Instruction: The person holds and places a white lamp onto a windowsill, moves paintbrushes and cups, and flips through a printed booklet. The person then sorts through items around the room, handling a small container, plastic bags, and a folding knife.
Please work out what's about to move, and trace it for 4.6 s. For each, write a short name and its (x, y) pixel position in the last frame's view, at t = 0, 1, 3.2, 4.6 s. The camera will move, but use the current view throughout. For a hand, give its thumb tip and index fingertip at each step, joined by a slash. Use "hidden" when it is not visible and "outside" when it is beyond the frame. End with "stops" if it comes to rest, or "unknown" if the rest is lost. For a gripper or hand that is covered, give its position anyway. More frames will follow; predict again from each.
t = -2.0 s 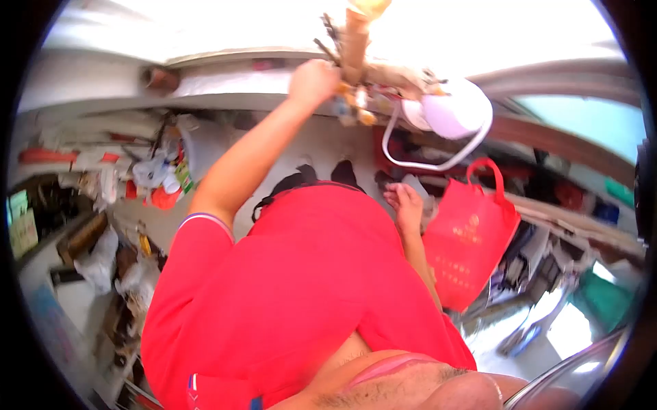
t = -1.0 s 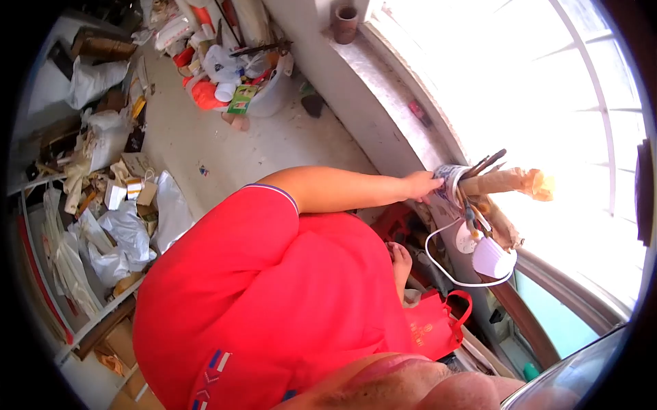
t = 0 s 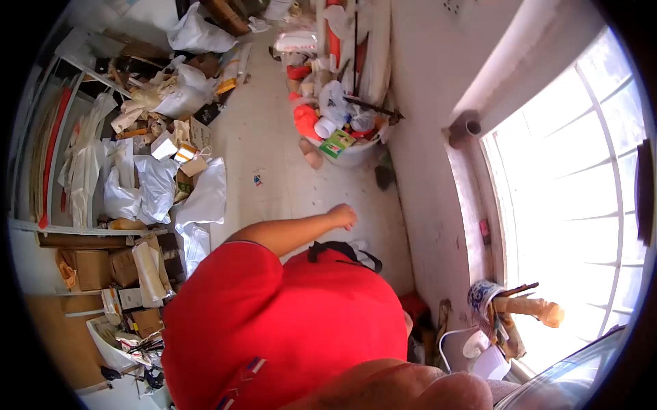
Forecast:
black metal stand with round base: (370, 106) (386, 118) (346, 68) (464, 207)
left hand: (356, 217)/(354, 222) (385, 118)/(384, 114) (340, 23)/(344, 20) (537, 176)/(552, 168)
right hand: (401, 310)/(396, 310) (340, 267)/(334, 264) (360, 267)/(356, 269) (451, 206)/(459, 220)

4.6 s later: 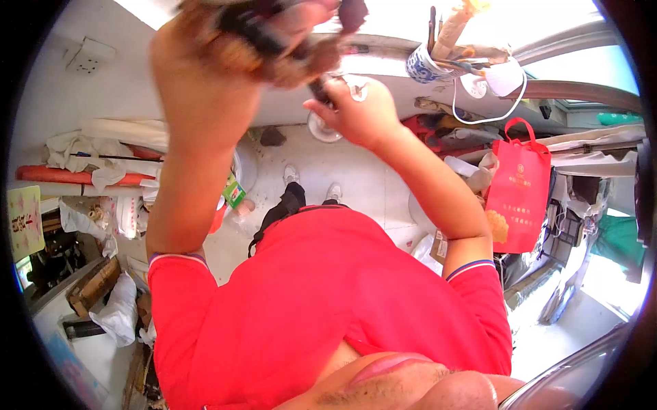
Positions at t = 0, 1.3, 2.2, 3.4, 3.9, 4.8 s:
black metal stand with round base: (316, 84) (436, 15) (426, 15) stops
small cardboard box with white label: hidden hidden hidden (266, 237) (308, 226) (434, 195)
left hand: (287, 0)/outside (245, 143)/(249, 140) (270, 214)/(273, 215) (278, 233)/(271, 245) (317, 231)/(310, 226) (317, 210)/(317, 210)
right hand: (311, 105)/(330, 95) (412, 31)/(421, 33) (361, 197)/(360, 198) (329, 219)/(327, 206) (325, 232)/(328, 214) (425, 201)/(436, 196)

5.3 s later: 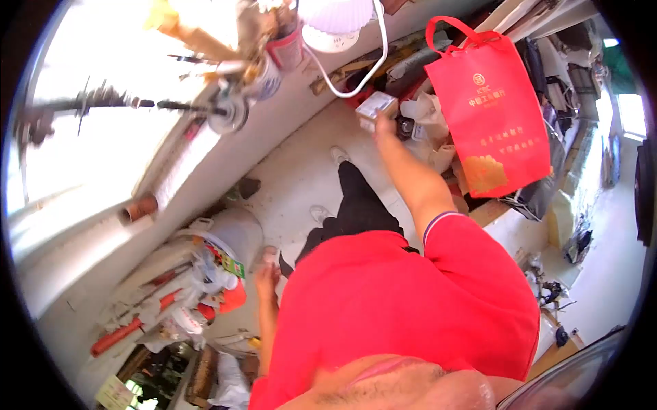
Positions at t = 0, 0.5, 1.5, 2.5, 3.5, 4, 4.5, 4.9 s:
small cardboard box with white label: (377, 110) (407, 54) (407, 90) hidden hidden hidden hidden hidden
gnarled wooden stick: hidden hidden hidden (205, 309) (187, 315) (162, 362) (178, 337) (172, 340)
left hand: (274, 266)/(277, 266) (287, 247)/(291, 248) (278, 277)/(282, 277) (262, 312)/(261, 309) (182, 311)/(189, 311) (162, 363)/(164, 357) (179, 338)/(180, 335) (174, 342)/(174, 338)
right hand: (378, 107)/(385, 110) (409, 69)/(407, 75) (354, 184)/(354, 186) (359, 190)/(360, 189) (289, 267)/(294, 263) (229, 279)/(233, 274) (190, 327)/(182, 316) (190, 339)/(183, 329)

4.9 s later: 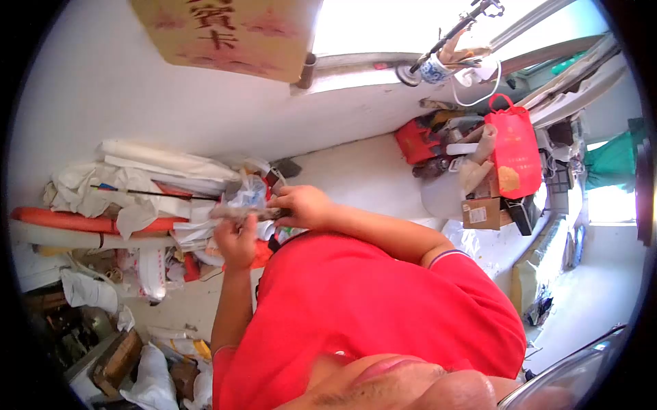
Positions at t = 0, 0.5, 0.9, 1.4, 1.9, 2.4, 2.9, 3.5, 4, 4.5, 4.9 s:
gnarled wooden stick: (249, 213) (382, 38) (328, 17) (305, 20) (300, 35) (310, 54) stops
white paper bowl with orange stains: (264, 230) (264, 230) (264, 230) (264, 230) (264, 230) (264, 230) (264, 230) (265, 232) (270, 231) (292, 210) (329, 179)
left hand: (252, 216)/(251, 214) (289, 202)/(291, 198) (312, 215)/(314, 213) (314, 217)/(314, 215) (301, 226)/(298, 224) (274, 238)/(275, 239) (256, 228)/(253, 232) (261, 235)/(259, 241) (259, 226)/(263, 229) (292, 217)/(275, 209) (330, 189)/(304, 173)
right hand: (281, 225)/(275, 207) (361, 62)/(364, 62) (327, 30)/(332, 29) (314, 40)/(320, 38) (311, 58)/(323, 44) (335, 126)/(340, 114) (401, 205)/(402, 207) (392, 213)/(392, 215) (400, 211)/(399, 213) (360, 188)/(357, 191) (351, 170)/(333, 166)

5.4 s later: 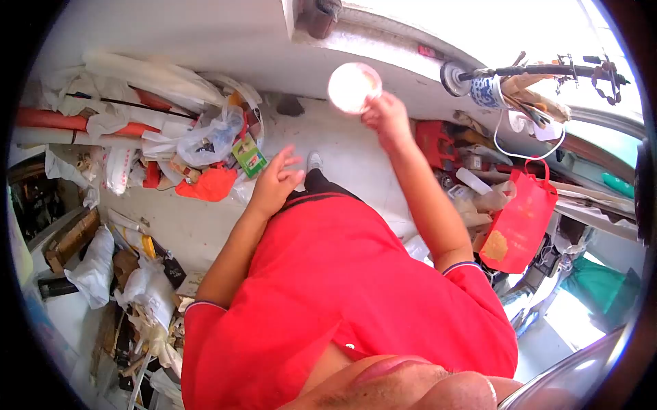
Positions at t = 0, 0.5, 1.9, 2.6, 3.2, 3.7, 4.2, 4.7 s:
white paper bowl with orange stains: (354, 88) (361, 34) (353, 35) stops
pale green ribbed ceramic vase: hidden hidden (191, 160) (193, 158) (169, 162) (202, 194) (285, 155) (420, 83)
left hand: (299, 171)/(291, 148) (277, 175)/(282, 170) (200, 156)/(203, 157) (202, 153)/(207, 153) (170, 171)/(178, 180) (205, 200)/(212, 212) (259, 173)/(260, 174) (288, 189)/(285, 188)
right hand: (367, 95)/(362, 98) (373, 39)/(376, 37) (353, 164)/(352, 165) (347, 176)/(346, 179) (324, 165)/(325, 167) (222, 181)/(230, 157) (314, 160)/(305, 157) (432, 99)/(420, 94)

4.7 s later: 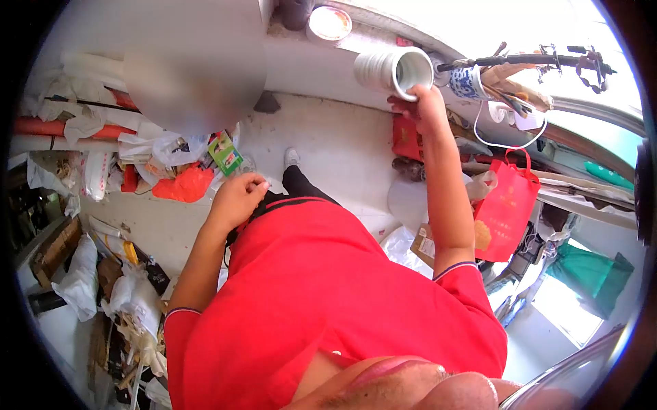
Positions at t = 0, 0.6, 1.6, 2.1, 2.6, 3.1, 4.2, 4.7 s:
pale green ribbed ceramic vase: (398, 73) (388, 35) (400, 32) (387, 104) (392, 187) (395, 185) (394, 177) hidden
left hand: (265, 186)/(261, 185) (250, 185)/(249, 186) (276, 186)/(273, 188) (261, 186)/(259, 189) (286, 205)/(282, 210) (315, 206)/(314, 211) (319, 194)/(315, 197) (342, 212)/(338, 209)
right hand: (410, 89)/(398, 85) (403, 37)/(393, 47) (399, 44)/(385, 48) (387, 123)/(381, 119) (389, 192)/(387, 190) (391, 187)/(389, 185) (396, 182)/(389, 179) (371, 193)/(366, 194)

